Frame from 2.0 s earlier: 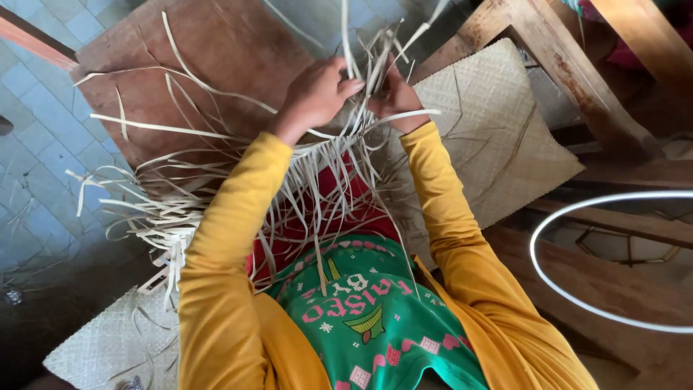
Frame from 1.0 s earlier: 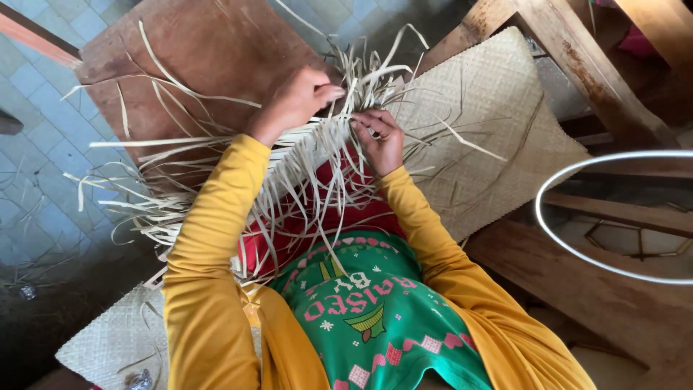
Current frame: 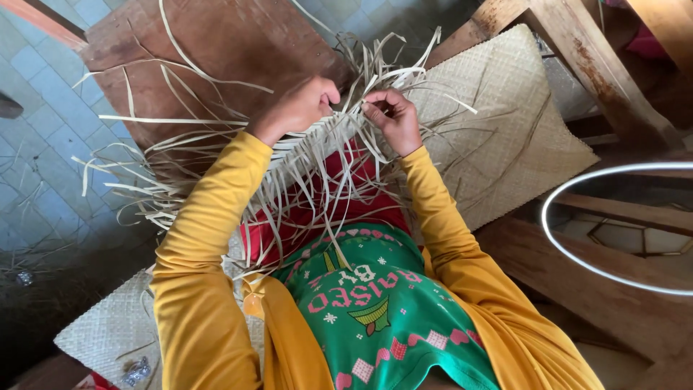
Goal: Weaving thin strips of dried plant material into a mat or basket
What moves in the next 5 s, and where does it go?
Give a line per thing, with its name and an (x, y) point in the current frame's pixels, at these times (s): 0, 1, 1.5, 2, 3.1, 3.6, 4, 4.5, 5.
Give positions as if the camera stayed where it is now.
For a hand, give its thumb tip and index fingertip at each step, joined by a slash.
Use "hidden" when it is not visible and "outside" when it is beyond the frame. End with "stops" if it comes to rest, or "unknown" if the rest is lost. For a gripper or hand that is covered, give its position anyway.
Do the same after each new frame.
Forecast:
left hand: (332, 110)/(339, 105) (343, 110)/(347, 109) (328, 126)/(340, 131) (308, 86)/(328, 78) (356, 119)/(348, 122) (332, 115)/(333, 121) (317, 102)/(325, 111) stops
right hand: (362, 107)/(364, 99) (360, 133)/(356, 130) (361, 139)/(359, 140) (345, 111)/(350, 105) (385, 100)/(391, 95) (349, 107)/(346, 100) (337, 93)/(331, 81) (335, 92)/(339, 86) (329, 87)/(334, 78)

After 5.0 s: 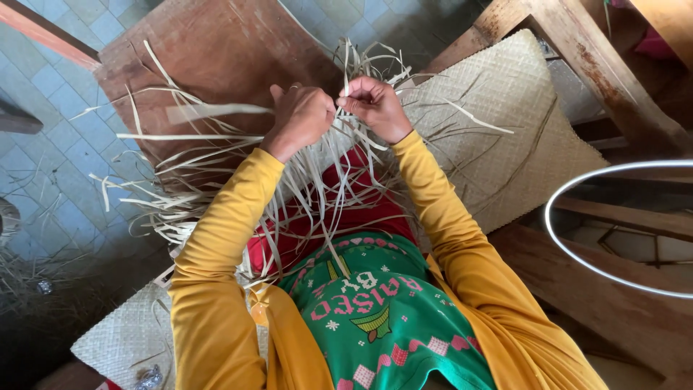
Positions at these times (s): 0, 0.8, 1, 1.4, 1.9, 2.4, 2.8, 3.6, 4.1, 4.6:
left hand: (324, 114)/(328, 129) (324, 114)/(331, 123) (328, 110)/(333, 120) (330, 114)/(334, 120) (333, 115)/(339, 120) (337, 121)/(334, 134) (333, 115)/(328, 130) (343, 118)/(341, 126) (343, 116)/(338, 124) (347, 120)/(339, 128)
right hand: (333, 100)/(337, 91) (337, 109)/(341, 102) (335, 131)/(339, 125) (338, 134)/(344, 128) (347, 121)/(345, 130) (352, 110)/(349, 115) (353, 107)/(350, 105) (343, 131)/(344, 125) (361, 121)/(358, 122) (353, 130)/(352, 134)

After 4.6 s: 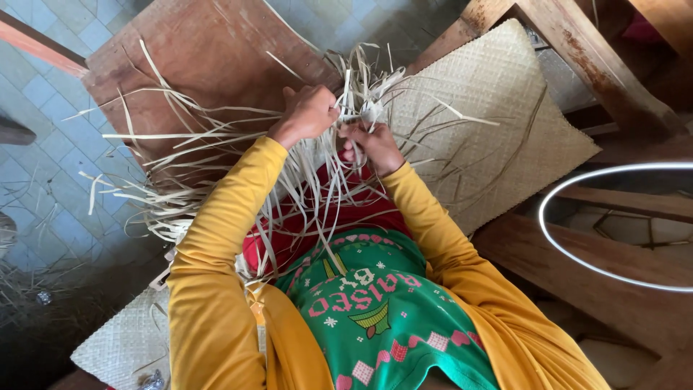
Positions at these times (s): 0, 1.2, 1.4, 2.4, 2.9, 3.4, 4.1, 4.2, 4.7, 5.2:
left hand: (335, 116)/(328, 124) (341, 106)/(324, 116) (340, 114)/(330, 120) (339, 109)/(331, 119) (335, 112)/(330, 115) (340, 112)/(332, 117) (339, 117)/(325, 118) (340, 114)/(325, 118) (340, 111)/(327, 119) (345, 111)/(331, 108)
right hand: (342, 125)/(341, 129) (340, 127)/(337, 123) (338, 131)/(338, 119) (336, 133)/(338, 126) (374, 121)/(356, 95) (342, 125)/(339, 131) (381, 81)/(378, 82) (367, 90)/(363, 81) (341, 110)/(349, 107) (340, 122)/(349, 115)

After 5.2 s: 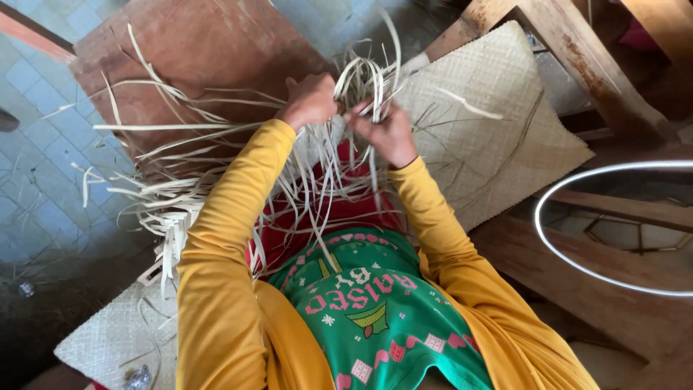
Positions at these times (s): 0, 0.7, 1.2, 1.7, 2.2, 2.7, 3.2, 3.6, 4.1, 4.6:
right hand: (342, 118)/(350, 111) (343, 118)/(343, 123) (377, 78)/(374, 93) (351, 109)/(351, 94) (348, 96)/(350, 89) (352, 101)/(352, 97) (345, 120)/(346, 115) (361, 117)/(362, 114) (350, 115)/(354, 115) (367, 97)/(364, 99)

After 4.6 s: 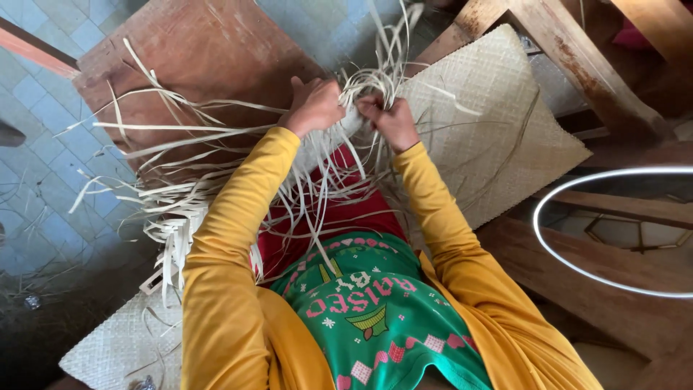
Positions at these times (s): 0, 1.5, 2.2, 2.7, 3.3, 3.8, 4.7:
partly woven mat of pale dried leaf strips: (293, 161) (280, 171) (283, 166) (285, 169) (287, 159) (284, 163) (284, 166)
left hand: (346, 109)/(334, 107) (341, 105)/(336, 100) (344, 98)/(338, 94) (354, 99)/(350, 95) (364, 7)/(352, 23) unknown
right hand: (361, 100)/(358, 102) (526, 166)/(462, 137) (511, 135)/(507, 155) (468, 129)/(478, 125) (336, 142)/(334, 124) (334, 145)/(337, 126) (359, 109)/(358, 110)

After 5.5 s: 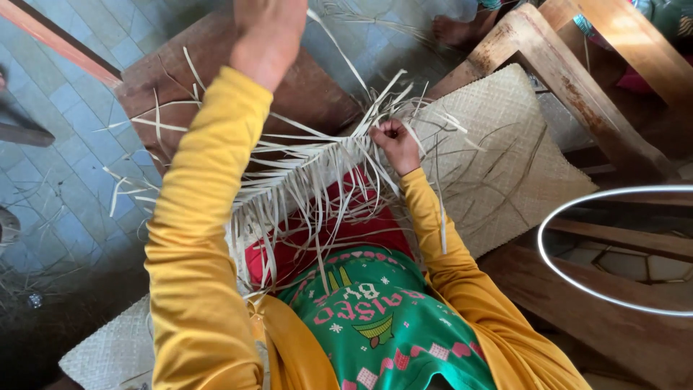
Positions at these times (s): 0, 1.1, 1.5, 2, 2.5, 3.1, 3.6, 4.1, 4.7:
left hand: (287, 11)/(296, 1) (374, 112)/(380, 106) (167, 91)/(167, 78) (276, 99)/(282, 86) (345, 136)/(340, 133) (342, 128)/(338, 133) (334, 135)/(335, 130) (331, 136)/(332, 133) (331, 129)/(333, 132)
right hand: (366, 128)/(375, 131) (389, 92)/(398, 60) (398, 107)/(392, 101) (367, 134)/(367, 122) (386, 122)/(383, 113) (350, 117)/(349, 123) (341, 113)/(345, 108) (341, 118)/(343, 108) (345, 122)/(346, 119)

